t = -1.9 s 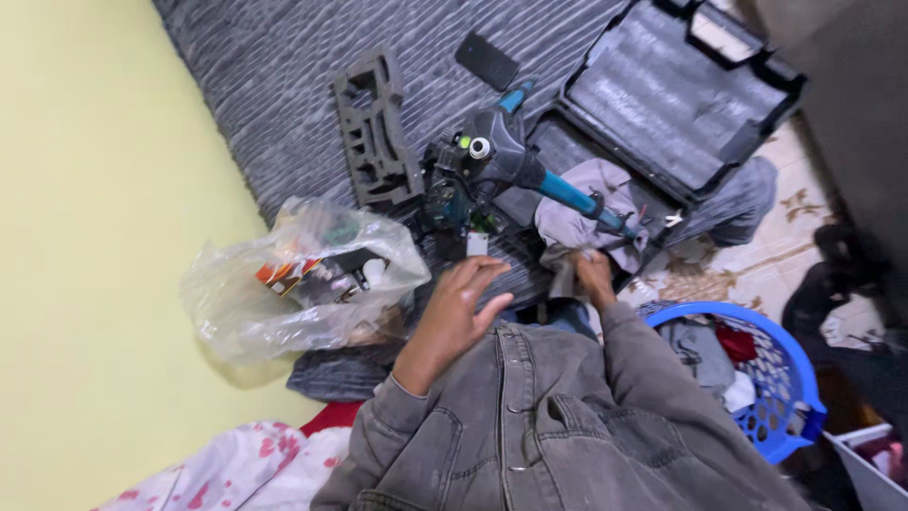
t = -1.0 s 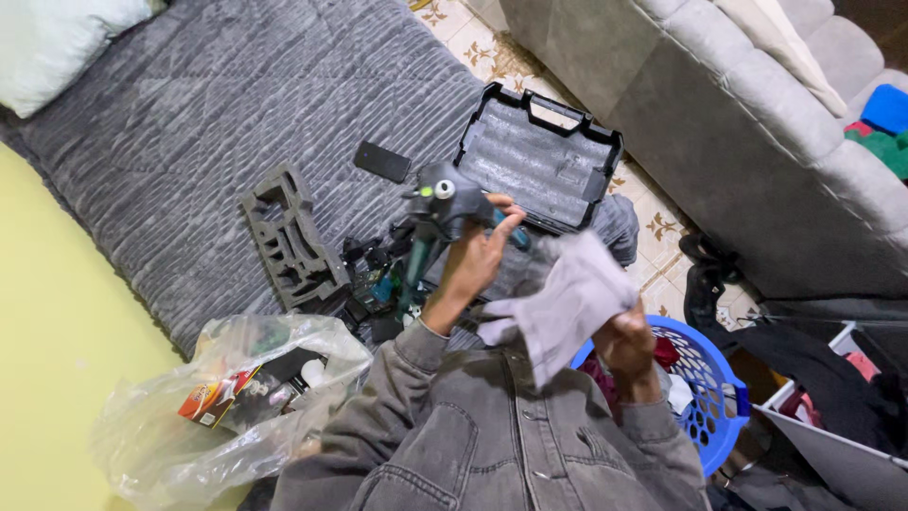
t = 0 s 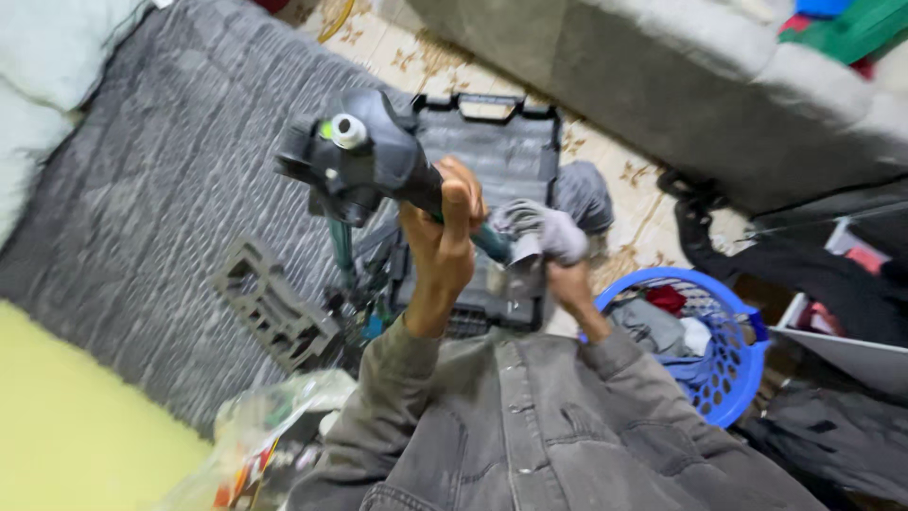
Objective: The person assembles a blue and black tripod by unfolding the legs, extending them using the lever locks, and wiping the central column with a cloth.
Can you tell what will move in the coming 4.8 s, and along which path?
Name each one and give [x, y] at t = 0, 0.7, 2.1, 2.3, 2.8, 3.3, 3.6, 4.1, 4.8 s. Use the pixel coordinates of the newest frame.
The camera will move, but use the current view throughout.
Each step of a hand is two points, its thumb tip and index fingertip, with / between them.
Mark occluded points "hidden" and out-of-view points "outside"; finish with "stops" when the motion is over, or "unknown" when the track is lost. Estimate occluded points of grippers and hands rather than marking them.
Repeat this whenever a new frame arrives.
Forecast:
teal and black tripod: [404, 192] [429, 119] [459, 111] [456, 113] [451, 102] [452, 115] [475, 163] [484, 191] [449, 181]
light grey cloth: [539, 236] [525, 281] [515, 300] [523, 321] [536, 290] [615, 268] [661, 282] [639, 300] [598, 296]
left hand: [453, 190]/[466, 208] [490, 193]/[492, 210] [488, 210]/[492, 246] [498, 201]/[496, 241] [497, 191]/[508, 171] [522, 193]/[512, 156] [542, 209]/[539, 192] [540, 237]/[539, 223] [481, 243]/[487, 225]
right hand: [543, 252]/[538, 242] [503, 295]/[501, 265] [504, 312]/[511, 265] [513, 329]/[509, 300] [532, 286]/[536, 249] [645, 262]/[653, 244] [674, 281]/[685, 271] [667, 292]/[678, 273] [609, 290]/[612, 271]

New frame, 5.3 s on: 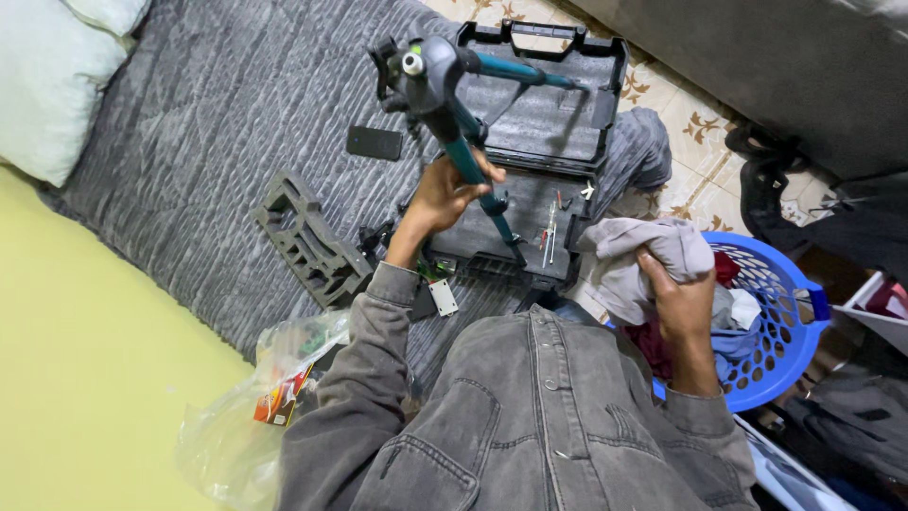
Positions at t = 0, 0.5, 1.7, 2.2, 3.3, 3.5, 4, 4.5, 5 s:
teal and black tripod: [461, 121] [451, 110] [419, 145] stops
light grey cloth: [638, 263] [584, 257] [387, 326] [370, 302] [384, 312] stops
blue and black laser level: [398, 265] [398, 265] [398, 265] [398, 265] [379, 282] [373, 283] [388, 280] [413, 265] [417, 258]
left hand: [485, 188]/[487, 170] [481, 173]/[475, 155] [441, 293]/[438, 290] [422, 296]/[407, 284] [380, 271]/[363, 280] [367, 283]/[356, 290] [356, 299]/[371, 280] [387, 293]/[390, 261] [409, 297]/[385, 239]
right hand: [639, 254]/[648, 235] [594, 251]/[599, 234] [495, 317]/[483, 281] [506, 314]/[502, 281] [531, 302]/[532, 267] [534, 299]/[533, 264] [500, 309]/[498, 276] [511, 312]/[509, 280] [496, 297]/[495, 264]

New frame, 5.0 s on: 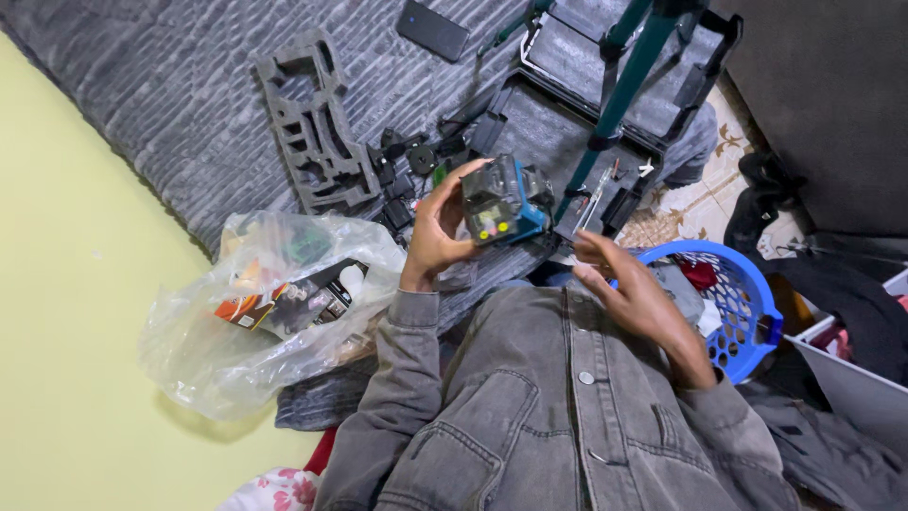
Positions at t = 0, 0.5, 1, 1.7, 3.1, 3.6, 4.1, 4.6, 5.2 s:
blue and black laser level: [501, 200] [514, 203] [532, 199] [549, 204] [554, 213] [552, 213] [556, 217] stops
left hand: [489, 243]/[480, 166] [509, 243]/[504, 165] [524, 238]/[518, 161] [546, 244]/[528, 171] unknown
right hand: [578, 273]/[581, 236] [576, 251]/[575, 228] [559, 246]/[572, 227] [562, 258]/[573, 248] [591, 235]/[593, 227] [594, 239]/[570, 243] [583, 243]/[574, 257] [596, 248]/[577, 262] [583, 245]/[578, 266]

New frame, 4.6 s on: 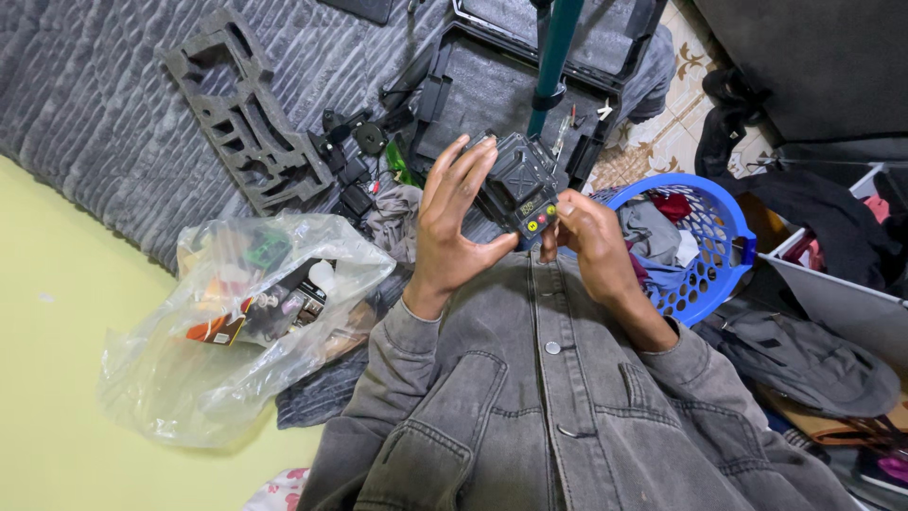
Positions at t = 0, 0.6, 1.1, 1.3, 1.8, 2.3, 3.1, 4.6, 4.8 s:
blue and black laser level: [516, 185] [522, 181] [521, 184] [518, 183] [520, 183] [527, 181] [533, 217] [542, 244] [545, 244]
left hand: [513, 231]/[494, 150] [517, 231]/[495, 148] [519, 231]/[497, 147] [516, 231]/[495, 147] [515, 231]/[495, 146] [526, 227]/[504, 144] [523, 233]/[509, 173] [503, 194]/[550, 216] [505, 196]/[548, 208]
right hand: [565, 207]/[547, 225] [550, 207]/[548, 229] [562, 203]/[554, 232] [564, 204]/[552, 230] [580, 198]/[551, 226] [568, 200]/[560, 223] [576, 237]/[588, 187] [564, 183]/[565, 192] [563, 186]/[565, 193]

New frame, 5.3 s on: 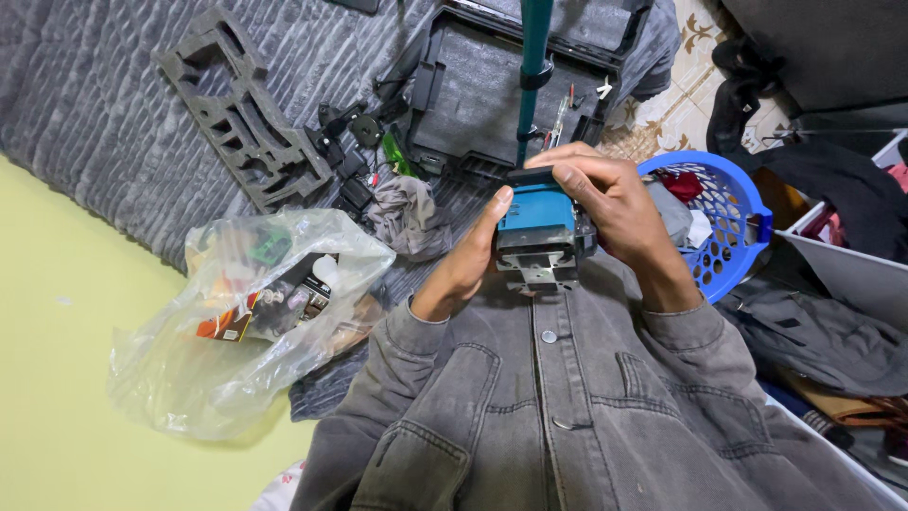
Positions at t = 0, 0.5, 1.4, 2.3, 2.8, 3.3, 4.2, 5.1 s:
blue and black laser level: [538, 227] [540, 223] [537, 217] [549, 228] [548, 225] [542, 219] [538, 197] [556, 165]
left hand: [503, 190]/[541, 199] [505, 190]/[540, 198] [504, 185]/[529, 196] [515, 177]/[573, 219] [507, 175]/[571, 213] [500, 181]/[559, 211] [391, 135]/[406, 138] [353, 131]/[346, 107]
right hand: [555, 172]/[534, 171] [557, 172]/[557, 171] [561, 170]/[550, 159] [560, 163]/[561, 182] [561, 160]/[562, 174] [551, 156]/[536, 160] [558, 166]/[521, 165] [582, 141]/[570, 133]

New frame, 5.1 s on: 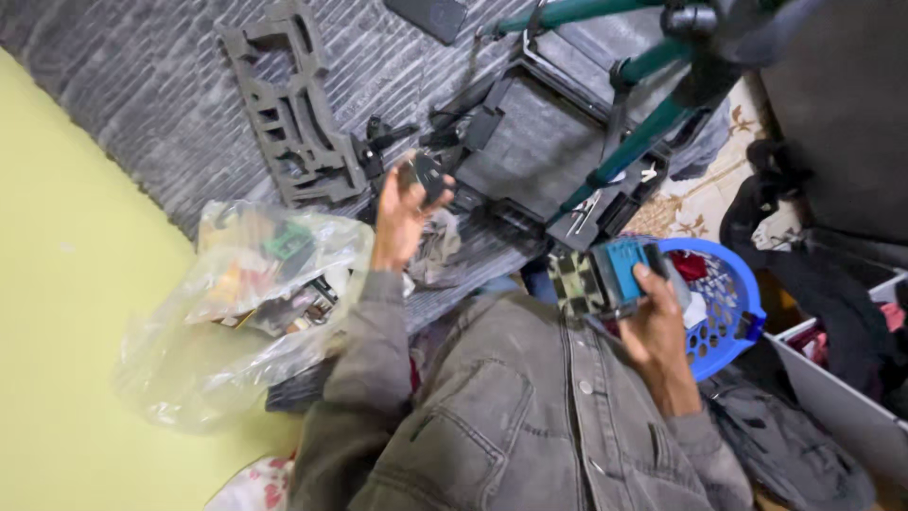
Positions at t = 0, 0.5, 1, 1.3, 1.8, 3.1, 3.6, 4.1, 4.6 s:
blue and black laser level: [604, 278] [591, 277] [630, 289] [632, 292] [637, 293] [633, 289] [632, 291] [622, 291] [656, 350]
round black mounting base: [423, 179] [525, 289] [564, 303] [570, 304] [575, 306] [591, 312] [572, 297] [529, 290] [526, 323]
left hand: [419, 189]/[415, 159] [535, 340]/[523, 255] [569, 348]/[566, 263] [570, 347]/[572, 263] [575, 347]/[579, 270] [595, 352]/[606, 314] [593, 326]/[597, 251] [525, 267]/[542, 257] [535, 287]/[555, 287]
right hand: [637, 267]/[624, 252] [639, 268]/[611, 246] [665, 289]/[658, 259] [667, 295]/[665, 261] [669, 299]/[673, 264] [663, 296]/[666, 265] [668, 297]/[653, 271] [679, 290]/[646, 267] [714, 320]/[658, 283]

